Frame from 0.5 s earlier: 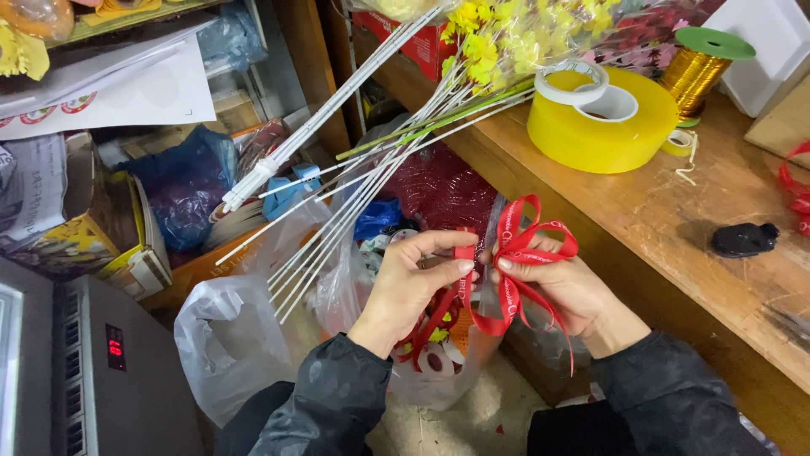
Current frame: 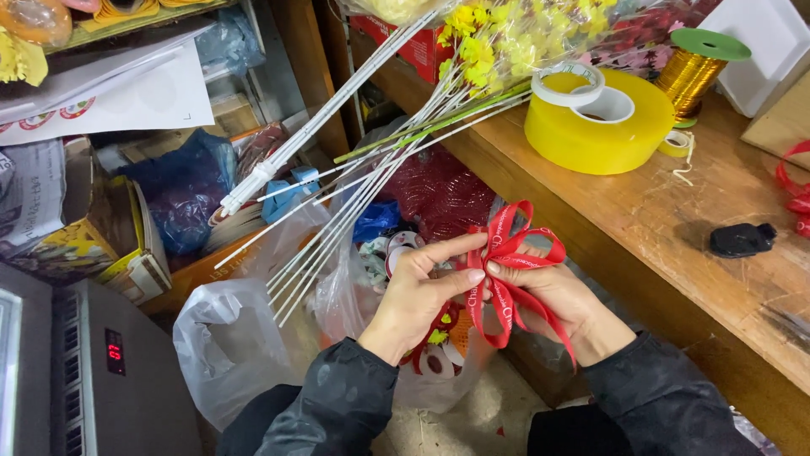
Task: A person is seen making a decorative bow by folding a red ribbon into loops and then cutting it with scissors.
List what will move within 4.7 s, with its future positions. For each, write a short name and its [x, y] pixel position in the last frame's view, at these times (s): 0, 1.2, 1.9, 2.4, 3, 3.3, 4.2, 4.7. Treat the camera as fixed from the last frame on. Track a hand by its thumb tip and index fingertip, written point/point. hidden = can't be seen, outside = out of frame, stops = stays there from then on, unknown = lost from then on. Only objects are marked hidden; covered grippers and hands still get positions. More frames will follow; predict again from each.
red printed ribbon bow: [509, 269] [525, 301] [620, 283] [553, 255] [516, 259] [517, 258] [561, 224] [537, 236]
left hand: [486, 276]/[485, 238] [468, 253]/[478, 237] [462, 286]/[466, 281] [473, 281]/[480, 239] [491, 281]/[491, 236] [494, 282]/[493, 237] [467, 266]/[533, 287] [405, 242]/[416, 227]
right hand: [485, 268]/[481, 247] [506, 312]/[501, 299] [613, 288]/[615, 279] [530, 262]/[530, 243] [496, 269]/[496, 253] [493, 266]/[492, 244] [549, 219]/[545, 214] [535, 237]/[535, 227]

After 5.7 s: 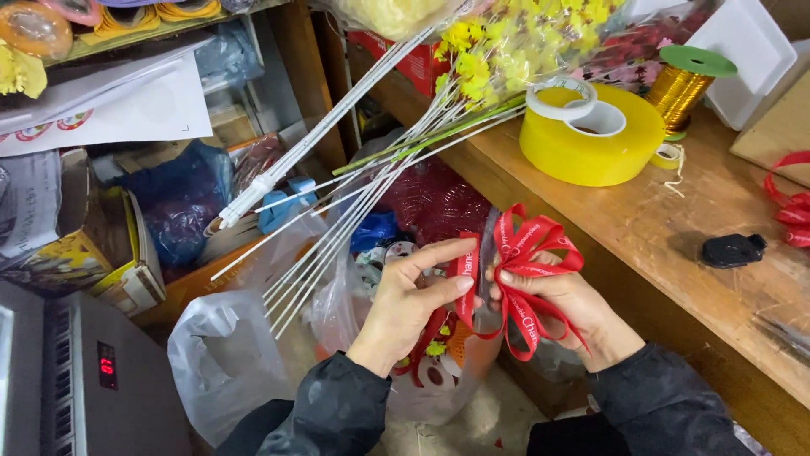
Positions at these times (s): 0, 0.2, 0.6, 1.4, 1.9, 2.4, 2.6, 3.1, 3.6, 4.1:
red printed ribbon bow: [516, 272] [514, 270] [514, 270] [515, 273] [533, 304] [596, 301] [584, 287] [524, 280] [509, 279] [508, 283]
left hand: [478, 285]/[475, 242] [485, 290]/[481, 240] [489, 300]/[486, 244] [493, 306]/[487, 244] [456, 257]/[473, 244] [450, 285]/[466, 275] [430, 270]/[433, 263] [473, 294]/[481, 243] [487, 297]/[487, 245] [481, 297]/[492, 246]
right hand: [498, 274]/[492, 267] [493, 272]/[488, 263] [497, 265]/[492, 250] [490, 274]/[490, 257] [509, 320]/[502, 292] [577, 309]/[575, 302] [565, 296]/[566, 281] [499, 278]/[494, 258] [487, 285]/[484, 253] [487, 284]/[487, 257]

